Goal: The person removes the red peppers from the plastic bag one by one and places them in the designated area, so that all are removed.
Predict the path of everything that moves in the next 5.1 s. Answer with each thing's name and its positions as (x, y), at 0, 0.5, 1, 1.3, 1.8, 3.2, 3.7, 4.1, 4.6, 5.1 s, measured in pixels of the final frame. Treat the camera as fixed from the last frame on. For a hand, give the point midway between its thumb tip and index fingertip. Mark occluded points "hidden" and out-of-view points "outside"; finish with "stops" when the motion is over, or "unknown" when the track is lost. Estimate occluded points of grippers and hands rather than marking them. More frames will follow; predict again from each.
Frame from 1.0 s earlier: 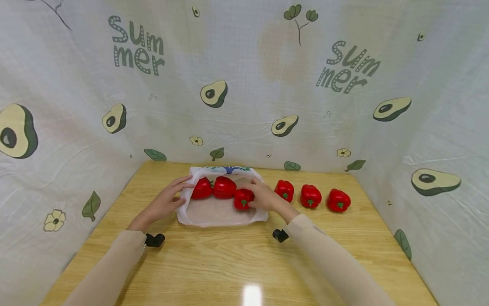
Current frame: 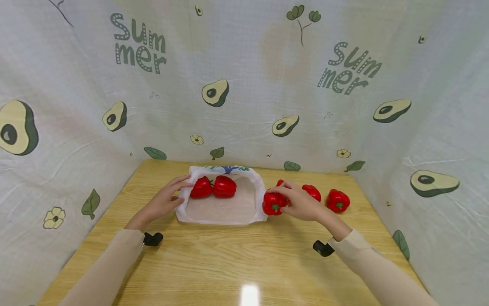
red bell pepper: (274, 203) (285, 208) (287, 215) stops
right hand: (277, 203) (287, 209) (289, 215) (290, 217) (290, 219) (284, 209) (250, 198) (232, 191) (223, 186) (219, 187)

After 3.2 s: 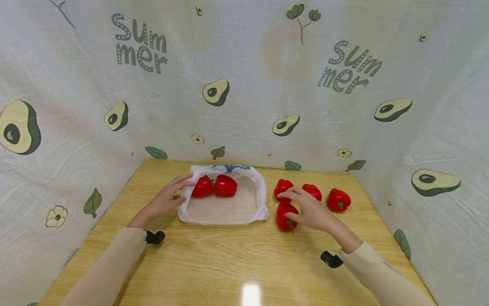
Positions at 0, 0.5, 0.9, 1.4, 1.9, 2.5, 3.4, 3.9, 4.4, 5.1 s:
red bell pepper: (225, 186) (225, 186) (225, 186) (225, 185) (223, 185) (224, 185) (224, 189) (226, 192) (228, 194) (260, 193)
right hand: (284, 208) (250, 197) (232, 190) (223, 185) (219, 186) (220, 185) (223, 189) (225, 192) (227, 193) (262, 195)

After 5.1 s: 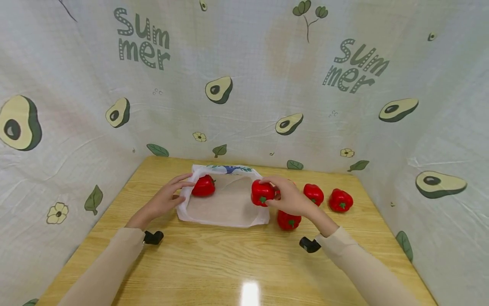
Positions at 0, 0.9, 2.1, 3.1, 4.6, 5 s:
red bell pepper: (263, 193) (312, 205) (319, 220) stops
right hand: (264, 195) (315, 209) (322, 223) (318, 212) (218, 189) (209, 187)

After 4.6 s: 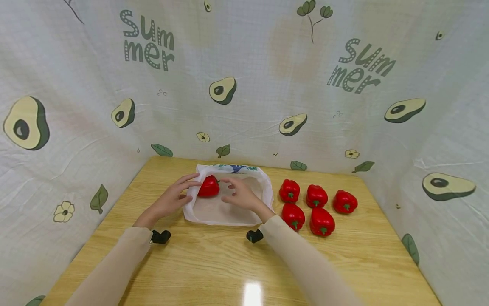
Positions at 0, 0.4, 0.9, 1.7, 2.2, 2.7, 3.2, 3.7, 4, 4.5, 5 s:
red bell pepper: (209, 187) (209, 187) (209, 189) (211, 192) (211, 193) (212, 193) (221, 197) (250, 195) (277, 194) (325, 199) (348, 207)
right hand: (221, 190) (213, 187) (212, 190) (213, 193) (212, 193) (213, 192) (223, 197) (255, 197) (283, 198) (334, 202) (358, 212)

